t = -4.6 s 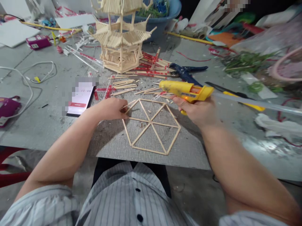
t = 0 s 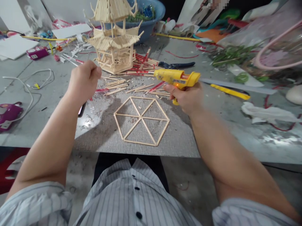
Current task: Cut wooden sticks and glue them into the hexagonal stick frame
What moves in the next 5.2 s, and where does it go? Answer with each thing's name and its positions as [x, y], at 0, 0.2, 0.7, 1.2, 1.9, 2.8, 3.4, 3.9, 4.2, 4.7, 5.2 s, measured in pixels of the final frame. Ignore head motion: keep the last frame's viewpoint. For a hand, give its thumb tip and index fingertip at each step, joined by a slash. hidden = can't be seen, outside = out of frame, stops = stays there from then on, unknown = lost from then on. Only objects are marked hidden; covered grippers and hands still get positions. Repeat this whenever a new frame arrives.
yellow hot glue gun: [177, 79] [178, 80] [158, 97] [140, 102] [138, 107] [137, 107] [153, 101] [150, 104] [145, 106] [144, 106] [145, 103]
short wooden stick: hidden hidden [113, 95] [113, 94] [114, 94] [115, 98] [117, 100] [120, 99] stops
right hand: [163, 86]/[169, 88] [163, 85]/[170, 89] [151, 107]/[152, 103] [133, 114]/[134, 110] [130, 117]/[132, 114] [130, 117]/[133, 113] [142, 111]/[146, 108] [140, 114]/[143, 109] [137, 116]/[139, 112] [136, 116]/[137, 112] [136, 111]/[139, 109]

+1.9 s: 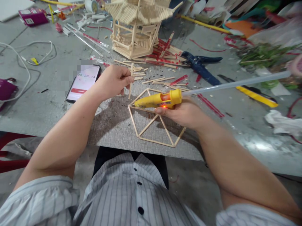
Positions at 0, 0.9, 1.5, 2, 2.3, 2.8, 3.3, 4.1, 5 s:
yellow hot glue gun: [159, 100] [158, 100] [181, 95] [176, 98] [167, 100] [165, 99] [168, 96] [167, 95] [165, 96]
short wooden stick: [131, 81] [132, 86] [135, 89] [139, 88] [138, 88] [139, 88] [139, 87] stops
left hand: [132, 81]/[129, 87] [133, 86]/[129, 92] [136, 89]/[132, 95] [139, 90]/[134, 96] [139, 89]/[135, 95] [140, 88]/[136, 93] [139, 88]/[135, 94] stops
right hand: [149, 110]/[149, 107] [148, 111]/[149, 107] [166, 106]/[167, 102] [164, 109]/[163, 104] [156, 111]/[157, 106] [154, 110]/[153, 106] [156, 105]/[156, 102] [157, 105]/[157, 103] [154, 105]/[154, 102]

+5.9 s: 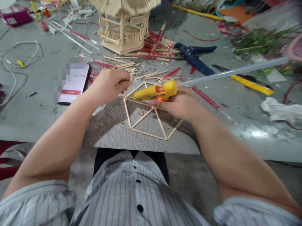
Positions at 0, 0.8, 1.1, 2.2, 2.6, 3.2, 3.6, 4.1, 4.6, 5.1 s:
yellow hot glue gun: [155, 92] [160, 91] [161, 90] [168, 90] [168, 90] [168, 89] [194, 92] [194, 95] stops
short wooden stick: [129, 82] [130, 82] [130, 82] [131, 82] [130, 82] [131, 82] [132, 82] [131, 82] [136, 84] [136, 86]
left hand: [128, 84]/[125, 91] [129, 84]/[126, 91] [130, 85]/[126, 91] [131, 84]/[129, 90] [131, 83]/[128, 90] [130, 84]/[128, 90] [131, 83]/[129, 90] [130, 83]/[128, 90] [135, 85]/[135, 88] [137, 87]/[135, 89]
right hand: [145, 103]/[144, 99] [149, 102]/[152, 100] [150, 102]/[150, 97] [156, 102]/[157, 98] unknown

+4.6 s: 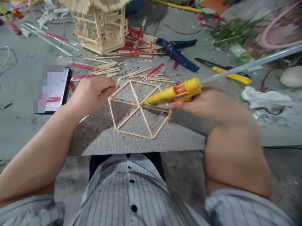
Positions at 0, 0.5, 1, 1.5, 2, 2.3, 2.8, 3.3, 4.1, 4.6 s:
yellow hot glue gun: [174, 94] [175, 93] [175, 92] [173, 94] [175, 94] [173, 93] [177, 93] [178, 92] [178, 92] [203, 67]
short wooden stick: [116, 87] [117, 89] [117, 89] [118, 89] [118, 89] [119, 90] [120, 90] [119, 89] [120, 89] [127, 96]
left hand: [115, 88]/[117, 91] [118, 90]/[118, 92] [117, 90]/[119, 92] [118, 90]/[119, 92] [118, 91]/[120, 93] [118, 92]/[120, 93] [119, 90]/[121, 93] [120, 89]/[122, 92] [120, 91]/[122, 92] [127, 96]/[128, 98]
right hand: [162, 108]/[162, 102] [162, 107]/[162, 102] [163, 106]/[161, 101] [161, 109]/[163, 103] [163, 108]/[163, 104] [159, 108]/[159, 102] [163, 107]/[162, 101] [164, 106]/[167, 98] [166, 105]/[172, 98] [195, 66]/[192, 76]

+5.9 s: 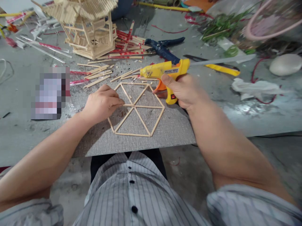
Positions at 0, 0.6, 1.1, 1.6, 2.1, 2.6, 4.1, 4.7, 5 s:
yellow hot glue gun: [165, 73] [165, 78] [165, 78] [164, 80] [163, 80] [165, 79] [165, 77] stops
left hand: [121, 103]/[122, 105] [100, 94]/[106, 95] [117, 106]/[117, 105] [118, 106]/[120, 102] [118, 106]/[119, 103] [116, 105]/[118, 103] [105, 100]/[107, 103] [142, 148]/[133, 114] [139, 144]/[127, 111]
right hand: [154, 74]/[157, 77] [154, 80]/[156, 80] [158, 82]/[160, 80] [159, 85]/[159, 81] [155, 87]/[161, 83] [155, 85]/[160, 83] [157, 78]/[157, 82] stops

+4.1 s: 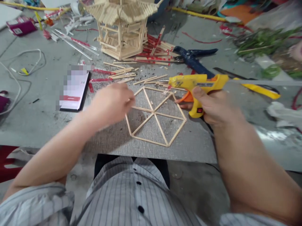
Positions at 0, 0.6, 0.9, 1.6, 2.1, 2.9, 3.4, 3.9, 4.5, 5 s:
yellow hot glue gun: [198, 87] [198, 87] [198, 86] [198, 84] [197, 85] [197, 85] [192, 85] [227, 65] [221, 68] [217, 71]
short wooden stick: [141, 109] [138, 109] [138, 109] [137, 109] [136, 109] [136, 109] [133, 113] [131, 113] stops
short wooden stick: hidden [122, 80] [122, 80] [122, 80] [122, 80] [122, 80] [122, 80] [122, 80] [120, 82] [122, 87]
left hand: [129, 100]/[129, 103] [158, 155]/[152, 119] [155, 150]/[147, 114] [153, 149]/[146, 114] [153, 148]/[146, 113] [153, 149]/[148, 114] [160, 144]/[156, 132] [152, 121]/[146, 121] [113, 85]/[110, 86] [107, 94]/[109, 91]
right hand: [192, 87]/[185, 90] [192, 86]/[185, 89] [193, 86]/[184, 89] [193, 86]/[184, 89] [188, 87]/[182, 90] [187, 87]/[183, 89] [185, 87]/[180, 90] [232, 63]/[203, 74] [229, 69]/[202, 80] [226, 72]/[201, 80]

